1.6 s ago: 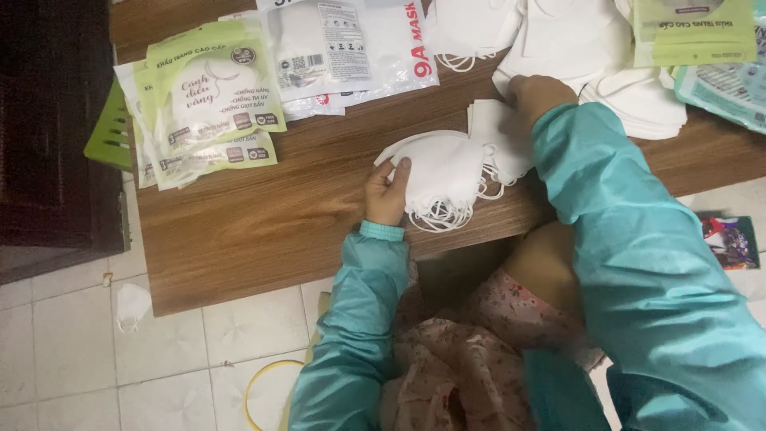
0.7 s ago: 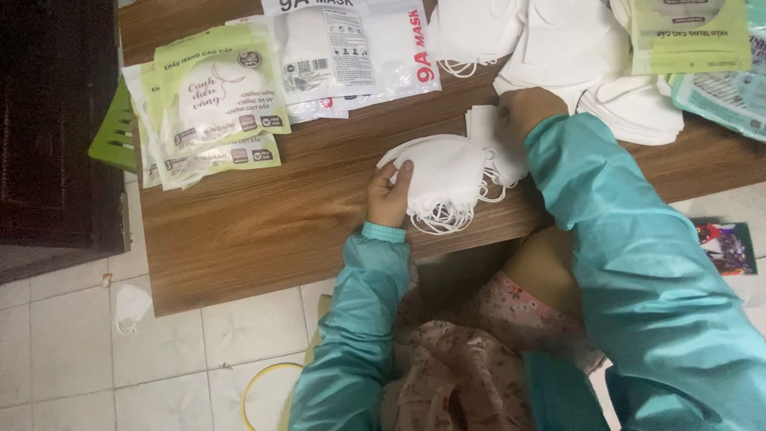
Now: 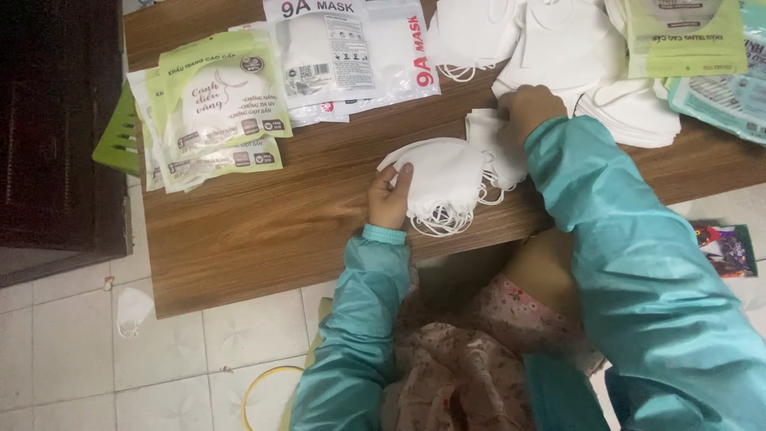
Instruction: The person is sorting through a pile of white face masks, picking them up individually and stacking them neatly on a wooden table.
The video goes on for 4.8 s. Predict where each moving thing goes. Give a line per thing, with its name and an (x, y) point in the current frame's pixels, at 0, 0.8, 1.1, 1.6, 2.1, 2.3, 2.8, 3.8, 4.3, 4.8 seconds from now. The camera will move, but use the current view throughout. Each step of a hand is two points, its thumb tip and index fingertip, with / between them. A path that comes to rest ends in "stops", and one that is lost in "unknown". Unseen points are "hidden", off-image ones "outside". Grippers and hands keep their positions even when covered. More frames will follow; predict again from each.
white face mask: (497, 144) (447, 181) (447, 182) (441, 180) (441, 177) (439, 176) (440, 178) (440, 178) hidden hidden
white face mask: hidden hidden hidden hidden (497, 145) (497, 145) (492, 141) (488, 87) (444, 174) (441, 176)
right hand: (506, 130)/(503, 117) (449, 171)/(451, 157) (444, 172)/(446, 162) (446, 149)/(450, 142) (511, 129)/(509, 113) (510, 128)/(508, 114) (499, 138)/(501, 118) (507, 73)/(510, 65) (447, 151)/(446, 143) (441, 152)/(440, 146)

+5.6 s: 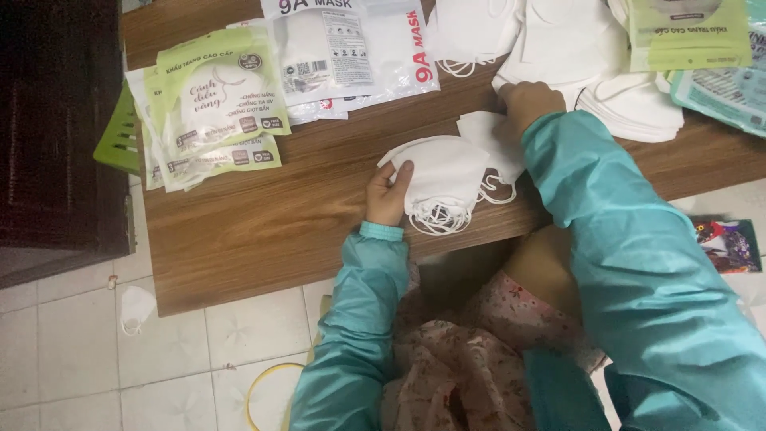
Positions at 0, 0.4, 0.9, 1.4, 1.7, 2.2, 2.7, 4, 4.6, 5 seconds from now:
white face mask: (494, 141) (494, 141) (494, 144) (494, 143) (496, 143) (477, 111) (443, 172) (441, 171) (420, 171) hidden
white face mask: hidden hidden hidden hidden hidden hidden hidden (491, 139) (475, 138) (440, 176)
left hand: (408, 164)/(407, 157) (408, 163)/(408, 157) (409, 163)/(409, 157) (410, 163)/(409, 157) (410, 164)/(409, 158) (411, 167)/(411, 158) (399, 166)/(406, 157) (407, 163)/(409, 158) (390, 164)/(395, 152) (399, 166)/(404, 158)
right hand: (505, 122)/(503, 109) (503, 122)/(502, 110) (503, 129)/(500, 119) (503, 127)/(501, 120) (505, 129)/(502, 125) (494, 93)/(490, 64) (442, 155)/(437, 140) (503, 121)/(502, 110) (488, 114)/(487, 103) (443, 158)/(445, 147)

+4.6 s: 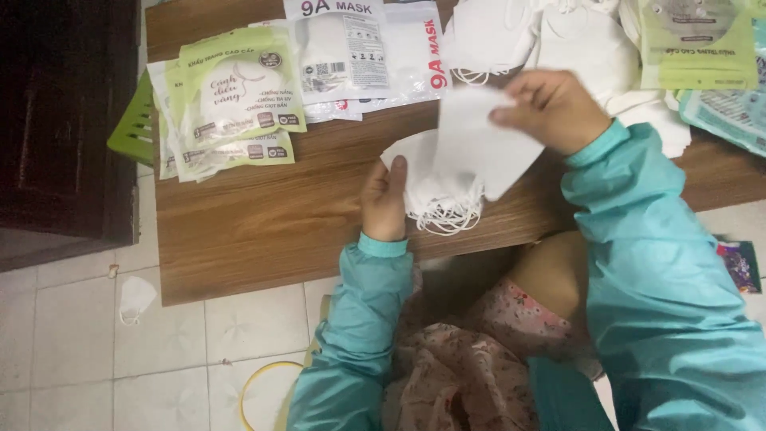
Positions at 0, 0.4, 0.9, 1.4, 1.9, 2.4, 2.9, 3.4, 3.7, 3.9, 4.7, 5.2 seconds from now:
stack of white face masks: (431, 180) (443, 186) (377, 176) (367, 164) (385, 143) (419, 150) (424, 139) (429, 129) (441, 129) (468, 128) (468, 136) (465, 141)
white face mask: (485, 140) (447, 177) (377, 171) (373, 157) (388, 139) (422, 148) (427, 137) (429, 127) hidden hidden hidden hidden
bunch of white face masks: hidden hidden (442, 210) (481, 124) (496, 134) (492, 122) (513, 78) (509, 22) stops
white face mask: hidden hidden hidden hidden hidden hidden (538, 92) (487, 100) (480, 120) (474, 125) (472, 134) (468, 138)
white face mask: hidden hidden hidden hidden hidden hidden hidden hidden hidden (557, 64) (551, 85) (543, 66)
left hand: (399, 163)/(404, 151) (407, 166)/(413, 157) (351, 166)/(316, 153) (333, 166)/(331, 149) (341, 124)/(347, 104) (405, 132)/(411, 124) (410, 121)/(415, 116) (424, 108)/(424, 100) (433, 103)/(437, 100) (443, 107)/(449, 107) (440, 121)/(445, 115) (440, 127)/(442, 126)
right hand: (499, 117)/(498, 106) (452, 159)/(454, 149) (416, 167)/(414, 142) (470, 140)/(464, 111) (484, 119)/(510, 81) (484, 137)/(499, 92) (545, 98)/(564, 51) (503, 80)/(505, 69) (490, 90)/(489, 87) (488, 105)/(489, 100) (557, 90)/(573, 48) (555, 66)/(573, 48)

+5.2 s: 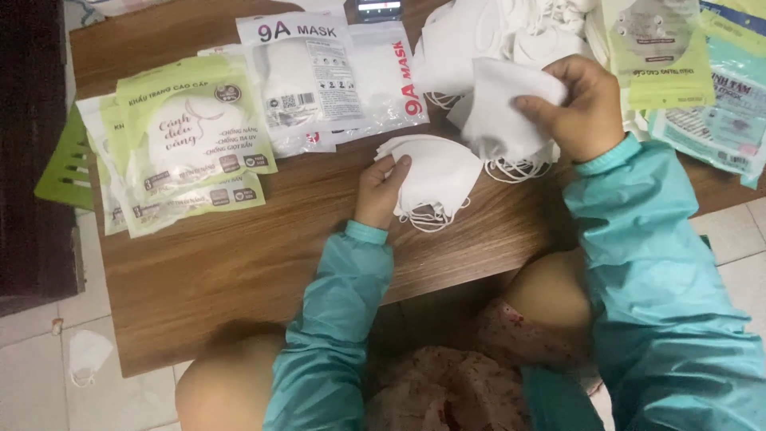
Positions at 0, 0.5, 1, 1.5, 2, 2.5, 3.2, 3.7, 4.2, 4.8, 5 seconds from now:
white face mask: (511, 108) (437, 172) (439, 172) (436, 174) (432, 174) hidden hidden hidden hidden hidden hidden
white face mask: hidden (513, 105) (513, 105) (503, 112) (507, 114) (435, 172) stops
right hand: (521, 106)/(539, 90) (446, 162)/(453, 152) (480, 123)/(484, 112) (521, 113)/(534, 75) (532, 90)/(537, 80) (455, 146)/(453, 138) (512, 117)/(523, 76) (517, 121)/(530, 75) (520, 121)/(531, 88) (526, 98)/(527, 85) (528, 88)/(535, 78)

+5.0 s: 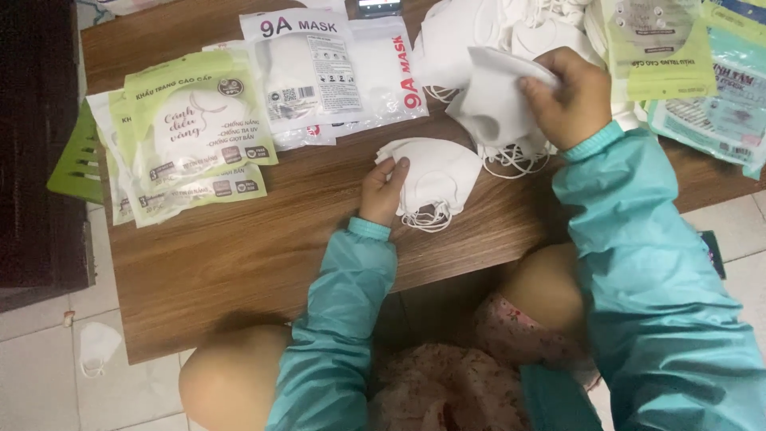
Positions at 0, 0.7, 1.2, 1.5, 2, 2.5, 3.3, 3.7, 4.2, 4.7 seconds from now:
white face mask: (503, 98) (431, 169) (434, 171) (436, 171) (438, 172) (435, 172) hidden hidden hidden hidden
white face mask: hidden (511, 104) (497, 110) (497, 110) (498, 112) (500, 106) (436, 171) (438, 173) (440, 173) (427, 166)
white face mask: hidden hidden hidden hidden hidden hidden (507, 102) (493, 109) stops
right hand: (525, 84)/(532, 74) (439, 156)/(443, 149) (512, 119)/(516, 81) (516, 114)/(516, 80) (516, 118)/(517, 85) (520, 84)/(523, 76) (441, 150)/(441, 143) (506, 118)/(509, 86) (510, 116)/(514, 95) (504, 107)/(503, 85)

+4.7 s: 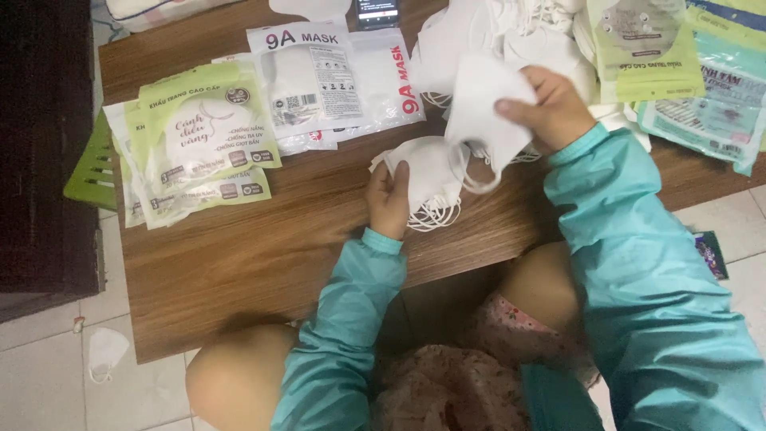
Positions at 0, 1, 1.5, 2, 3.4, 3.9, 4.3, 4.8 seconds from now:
stack of white face masks: (424, 177) (362, 153) (357, 170) (402, 183) (407, 184) stops
white face mask: (490, 114) (363, 146) (357, 164) (404, 178) (409, 177) stops
small bunch of white face masks: hidden (421, 187) (416, 200) (486, 125) (492, 133) stops
left hand: (405, 168)/(405, 154) (340, 163)/(334, 140) (328, 172)/(328, 159) (383, 189)/(382, 168) (376, 179)/(381, 174) stops
right hand: (499, 113)/(498, 91) (422, 164)/(435, 124) (415, 184)/(412, 145) (515, 109)/(519, 76) (506, 118)/(512, 93) (508, 120)/(513, 95) (506, 118)/(506, 104) (501, 99)/(509, 76)

